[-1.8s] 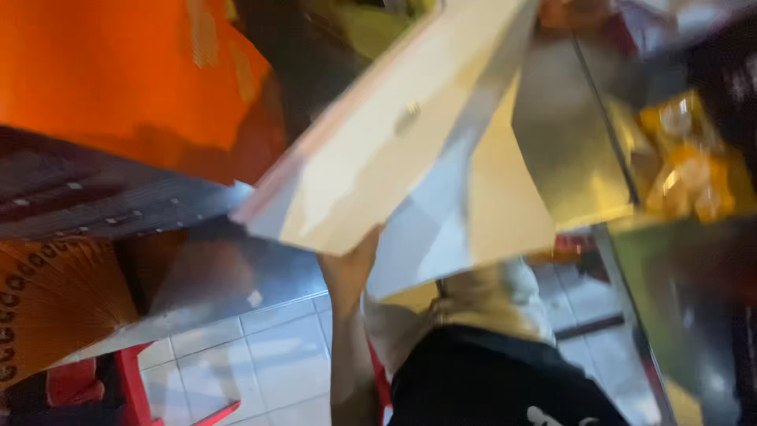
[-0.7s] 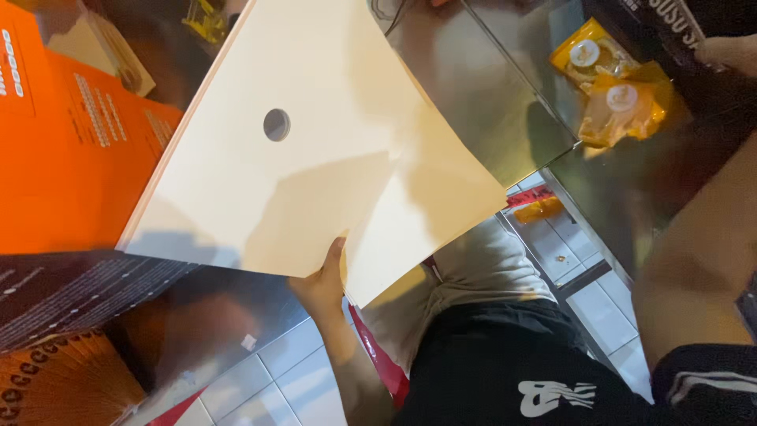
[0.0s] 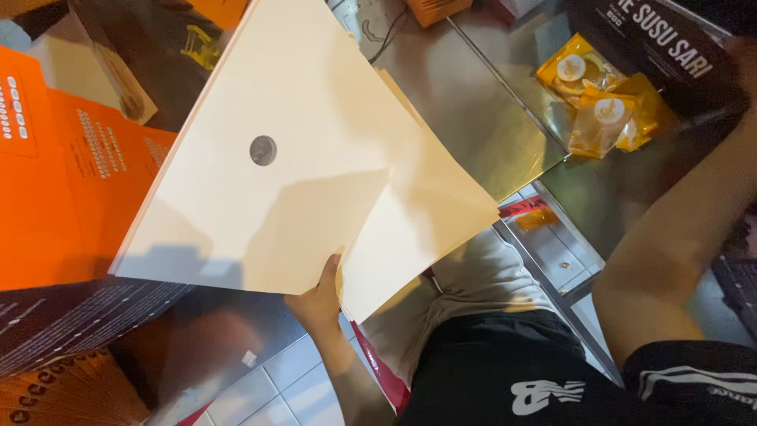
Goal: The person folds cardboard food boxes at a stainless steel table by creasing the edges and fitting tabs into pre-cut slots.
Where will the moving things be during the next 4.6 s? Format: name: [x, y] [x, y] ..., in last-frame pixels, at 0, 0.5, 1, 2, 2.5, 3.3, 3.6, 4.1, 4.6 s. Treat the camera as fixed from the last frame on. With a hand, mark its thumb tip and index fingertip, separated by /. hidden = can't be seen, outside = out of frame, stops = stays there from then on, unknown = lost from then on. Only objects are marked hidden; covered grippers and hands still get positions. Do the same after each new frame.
stack of white and orange cardboard box blanks: [260, 175] [274, 187] [284, 193] [304, 186] [322, 179] [400, 241] [416, 259] [395, 227] [392, 234]
left hand: [337, 261]/[309, 254] [339, 268]/[308, 258] [341, 272]/[306, 261] [352, 253]/[299, 267] [334, 273]/[281, 275] [418, 352]/[369, 317] [387, 342]/[322, 343] [419, 307]/[420, 297] [419, 324]/[410, 309]
right hand: [673, 51]/[683, 58] [458, 174]/[474, 85] [426, 162]/[441, 105] [430, 185]/[432, 167] [437, 165]/[445, 153] [504, 234]/[498, 202] [504, 251]/[491, 204] [476, 225]/[474, 179] [491, 216]/[478, 179]

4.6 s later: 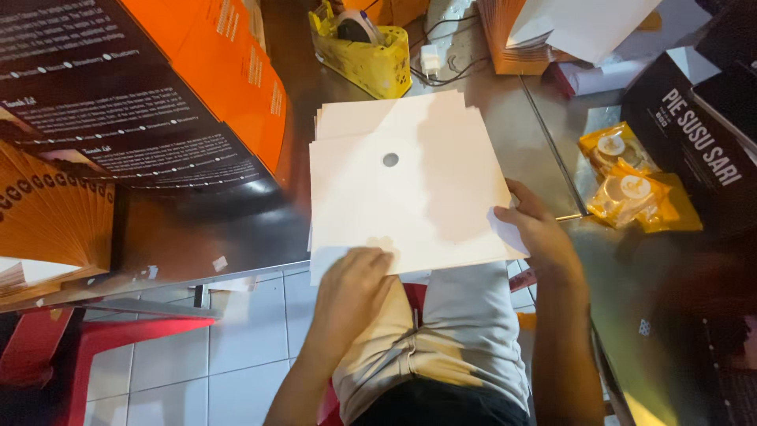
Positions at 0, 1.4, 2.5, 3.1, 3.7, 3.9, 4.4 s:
stack of white and orange cardboard box blanks: [406, 192] [377, 123] [384, 123] [377, 129] [359, 126] stops
left hand: [393, 283]/[391, 264] [332, 194]/[320, 202] [347, 197]/[330, 199] [344, 197]/[319, 195] [334, 203]/[320, 190] [335, 203]/[321, 190] [337, 203]/[325, 194]
right hand: [498, 215]/[499, 185] [472, 174]/[483, 145] [463, 175]/[466, 163] [470, 179]/[476, 163] [471, 175]/[472, 158] [475, 173]/[472, 157] [477, 174]/[474, 159]

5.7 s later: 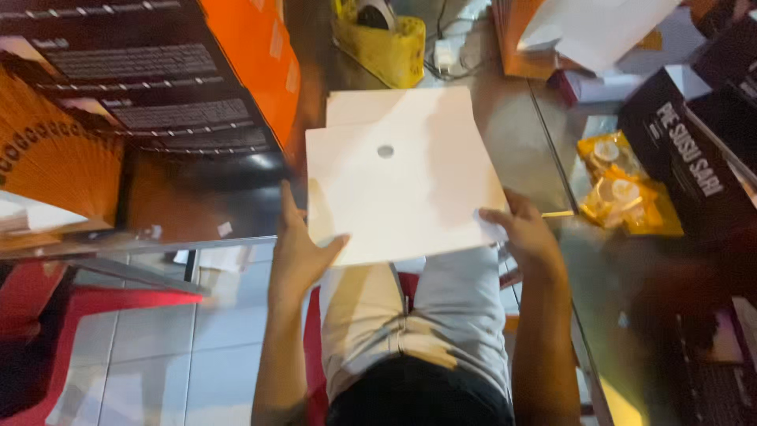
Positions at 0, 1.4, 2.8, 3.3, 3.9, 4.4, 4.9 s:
stack of white and orange cardboard box blanks: [400, 187] [384, 157] [422, 88] [417, 108] [413, 165] [416, 193] [414, 190]
left hand: [344, 244]/[282, 187] [374, 189]/[387, 181] [343, 122]/[327, 103] [345, 137]/[331, 119] [349, 178]/[344, 178] [350, 288]/[370, 232] [390, 266]/[397, 250]
right hand: [477, 230]/[478, 207] [487, 176]/[478, 164] [502, 109]/[515, 88] [498, 122]/[511, 99] [504, 179]/[494, 176] [485, 206]/[480, 186] [487, 181]/[481, 168]

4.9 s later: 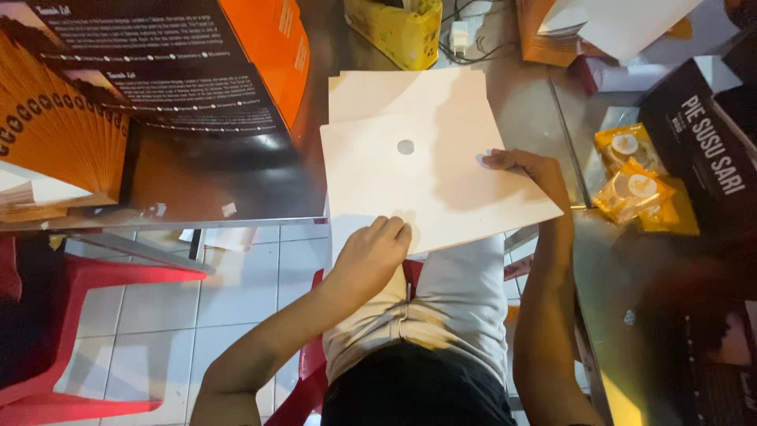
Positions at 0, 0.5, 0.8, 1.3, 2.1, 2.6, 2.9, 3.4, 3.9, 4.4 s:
stack of white and orange cardboard box blanks: [423, 178] [428, 171] [424, 160] [421, 151] [429, 151] stops
left hand: [396, 254]/[404, 238] [396, 246]/[397, 249] [406, 233]/[406, 228] [401, 216]/[403, 207] [421, 153]/[414, 135] [414, 153]/[390, 126] [411, 152]/[387, 125] [409, 161]/[389, 133] [416, 160]/[391, 138] [406, 164]/[397, 136]
right hand: [500, 171]/[494, 158] [491, 171]/[504, 141] [553, 212]/[566, 168] [432, 196]/[440, 200] [424, 175]/[439, 197] [429, 176]/[440, 180] [424, 176]/[426, 139] [414, 170]/[422, 143] [429, 193]/[429, 174] [431, 213]/[422, 201]

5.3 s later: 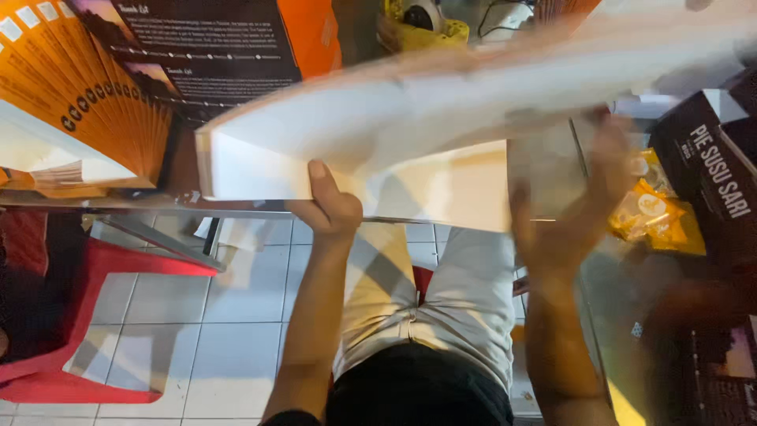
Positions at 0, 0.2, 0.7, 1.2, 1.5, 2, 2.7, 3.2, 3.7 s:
stack of white and orange cardboard box blanks: [444, 112] [479, 127] [458, 113] [461, 96] [443, 142] [430, 166] [443, 169] stops
left hand: [314, 169]/[316, 173] [355, 159]/[351, 151] [374, 129]/[381, 110] [379, 104]/[379, 95] [419, 159]/[373, 106] [402, 138]/[370, 97] [462, 166]/[432, 110] [466, 153]/[429, 109] [480, 139]/[438, 114]
right hand: [524, 181]/[605, 145] [498, 165]/[529, 149] [512, 151]/[518, 137] [516, 150]/[540, 128] [487, 150]/[489, 130] [463, 175]/[464, 137] [461, 164]/[465, 130] [477, 141]/[464, 142] [474, 142]/[478, 157]

